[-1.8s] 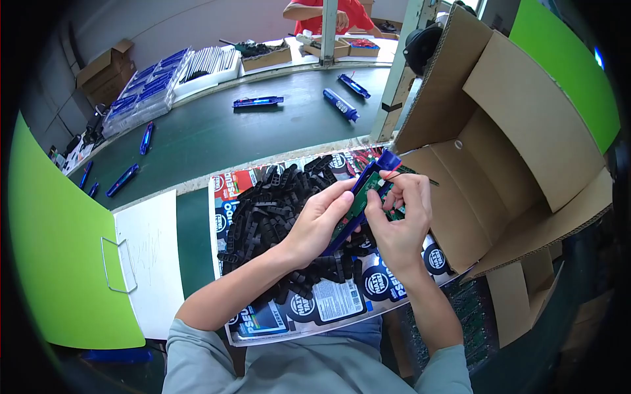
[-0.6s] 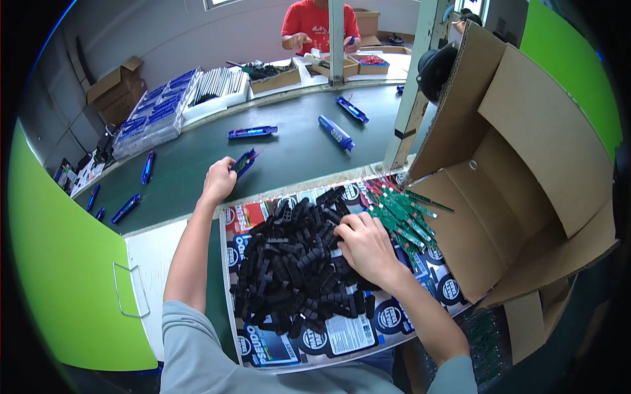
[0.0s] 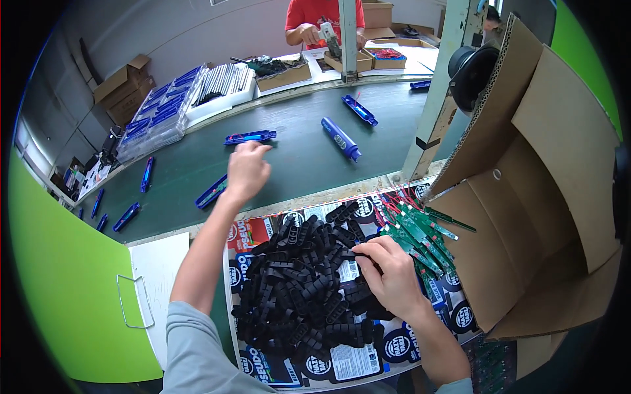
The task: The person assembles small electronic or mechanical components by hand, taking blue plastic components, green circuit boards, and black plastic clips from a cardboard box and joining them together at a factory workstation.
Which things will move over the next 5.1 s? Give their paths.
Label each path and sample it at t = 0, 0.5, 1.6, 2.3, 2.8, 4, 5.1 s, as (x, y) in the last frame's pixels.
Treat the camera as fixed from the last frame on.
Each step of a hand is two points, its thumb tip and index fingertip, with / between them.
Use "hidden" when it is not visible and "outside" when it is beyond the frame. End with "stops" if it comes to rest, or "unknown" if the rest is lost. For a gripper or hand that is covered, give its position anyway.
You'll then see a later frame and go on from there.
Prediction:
blue plastic housing: (340, 139) (351, 141) outside (395, 388) (352, 369) (344, 387) (350, 366)
green circuit board with wires: hidden hidden hidden hidden (414, 242) (375, 333) (358, 336)
black plastic clip: (351, 255) (360, 254) (371, 254) (376, 258) (350, 247) (379, 266) (378, 262)
left hand: (263, 163)/(267, 149) (331, 155)/(340, 148) (358, 260)/(375, 241) (359, 269)/(371, 249) (344, 261)/(351, 237) (363, 269)/(384, 255) (364, 263)/(386, 247)
right hand: (360, 261)/(359, 251) (368, 260)/(369, 250) (384, 254)/(384, 241) (392, 250)/(410, 217) (404, 240)/(405, 238) (414, 277)/(431, 248) (388, 283)/(399, 267)

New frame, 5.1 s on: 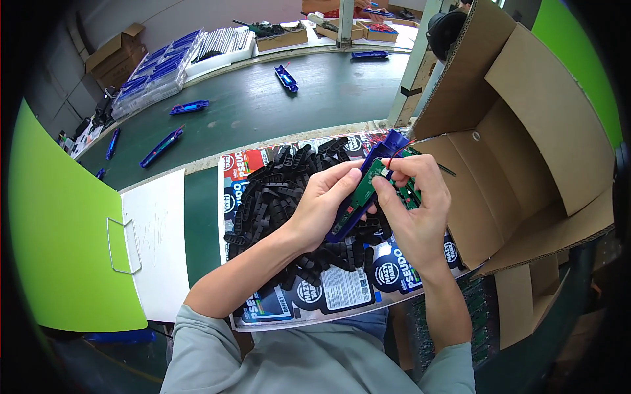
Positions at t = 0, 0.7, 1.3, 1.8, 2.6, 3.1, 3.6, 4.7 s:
blue plastic housing: (363, 185) (369, 181) (380, 188) (379, 180) (256, 108) (246, 121) (216, 131) (216, 131)
green circuit board with wires: (361, 194) (371, 190) (384, 185) (383, 177) (257, 107) (247, 121) (182, 133) (182, 133)
left hand: (357, 167)/(375, 161) (362, 163)/(380, 156) (369, 178)/(383, 166) (372, 191)/(378, 163) (245, 115)/(250, 105) (238, 127)/(239, 116) (310, 178)/(321, 178) (271, 205)/(278, 191)
right hand: (379, 182)/(389, 164) (386, 178)/(394, 163) (388, 178)/(404, 160) (382, 173)/(412, 143) (353, 208)/(355, 201) (354, 212)/(353, 204) (358, 204)/(358, 197) (371, 187)/(367, 178)

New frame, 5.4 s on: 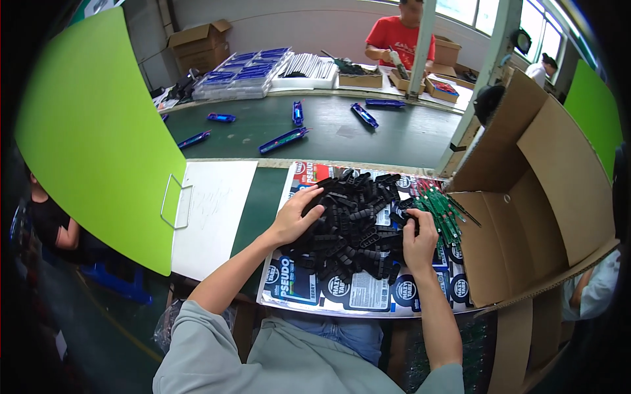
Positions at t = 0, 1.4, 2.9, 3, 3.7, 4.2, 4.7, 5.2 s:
blue plastic housing: hidden (445, 99) (340, 152) (337, 158) (361, 176) (373, 172) (374, 177) (365, 172)
black plastic clip: hidden hidden hidden hidden (406, 206) (375, 168) (374, 178) (366, 175)
left hand: (323, 209)/(321, 189) (327, 194)/(333, 179) (322, 151)/(339, 156) (327, 164)/(336, 163) (360, 185)/(364, 176) (364, 191)/(370, 179) (364, 189)/(367, 179) (361, 183)/(363, 172)
right hand: (412, 220)/(410, 212) (399, 178)/(400, 178) (345, 199)/(342, 188) (347, 199)/(342, 190) (415, 210)/(411, 204) (381, 175)/(386, 167) (385, 176)/(398, 160) (438, 186)/(441, 185)

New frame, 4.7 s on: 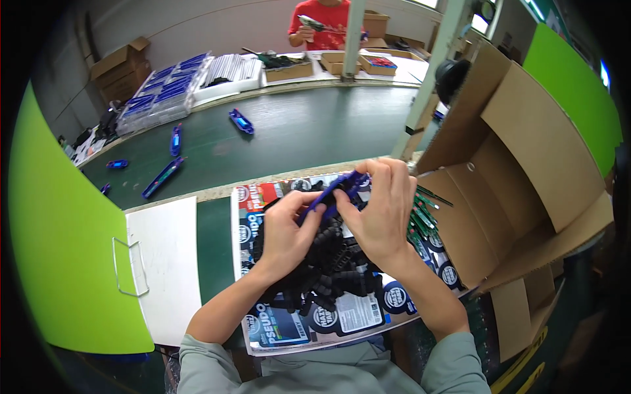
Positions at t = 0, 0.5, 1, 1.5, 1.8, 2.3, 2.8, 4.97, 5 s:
blue plastic housing: (330, 194) (319, 192) (321, 193) (321, 193) (326, 210) (338, 215) (343, 228) (337, 210) (337, 210)
green circuit board with wires: hidden hidden hidden (402, 201) (387, 208) (364, 218) (362, 224) (334, 225) (334, 225)
black plastic clip: (331, 197) (320, 190) (321, 191) (322, 192) (333, 199) (346, 208) (353, 221) (341, 197) (340, 197)
left hand: (321, 207)/(321, 194) (316, 201)/(315, 186) (317, 203)/(317, 188) (317, 204)/(318, 189) (328, 210)/(335, 200) (338, 219)/(346, 210) (345, 232)/(353, 225) (325, 206)/(340, 194) (325, 206)/(340, 193)
right hand: (344, 190)/(357, 170) (401, 176)/(403, 174) (402, 191)/(405, 185) (402, 189)/(403, 185) (381, 193)/(387, 185) (354, 213)/(361, 203) (355, 212)/(356, 201) (348, 213)/(355, 194) (348, 214)/(354, 194)

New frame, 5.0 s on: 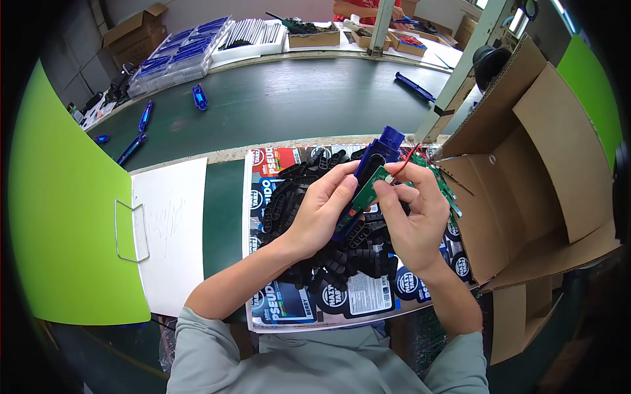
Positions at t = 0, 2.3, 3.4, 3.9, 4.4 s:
blue plastic housing: (365, 183) (271, 158) (291, 162) (289, 145) (279, 152)
green circuit board with wires: (363, 198) (272, 153) (293, 154) (291, 139) (283, 143)
left hand: (355, 177)/(369, 165) (271, 158)/(273, 137) (288, 162)/(290, 140) (286, 142)/(287, 126) (277, 152)/(281, 131)
right hand: (379, 188)/(389, 167) (576, 256)/(586, 230) unknown

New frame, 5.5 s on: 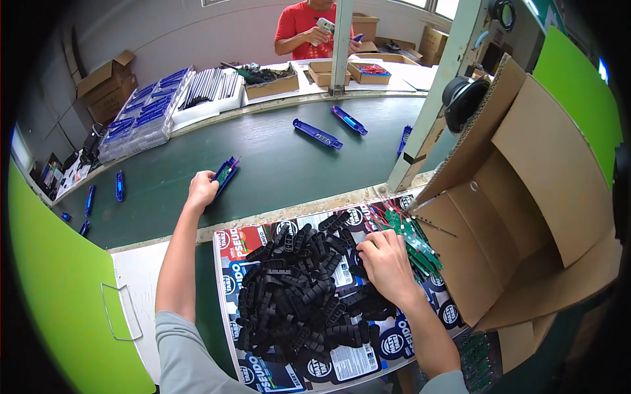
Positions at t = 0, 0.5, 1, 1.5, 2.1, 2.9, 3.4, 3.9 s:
blue plastic housing: (223, 177) (195, 189) stops
blue plastic housing: (317, 134) (317, 134) (301, 154) (351, 242) (381, 267) (338, 265) (335, 272) (358, 272)
green circuit board with wires: (224, 175) (197, 186) stops
green circuit board with wires: hidden hidden hidden hidden hidden (403, 238) (412, 253) (379, 286)
black plastic clip: hidden (366, 249) (370, 247) (375, 235) (378, 263) (335, 250) (339, 254) (363, 252)
left hand: (214, 183)/(214, 177) (289, 148)/(301, 129) (295, 169)/(293, 150) (346, 260)/(343, 226) (368, 270)/(376, 246) (333, 261)/(341, 238) (337, 268)/(345, 244) (363, 266)/(368, 238)
right hand: (363, 256)/(362, 249) (371, 252)/(368, 236) (375, 246)/(376, 236) (386, 238)/(389, 228) (387, 260)/(411, 239) (399, 234)/(406, 222) (417, 228)/(420, 217) (402, 272)/(407, 247)

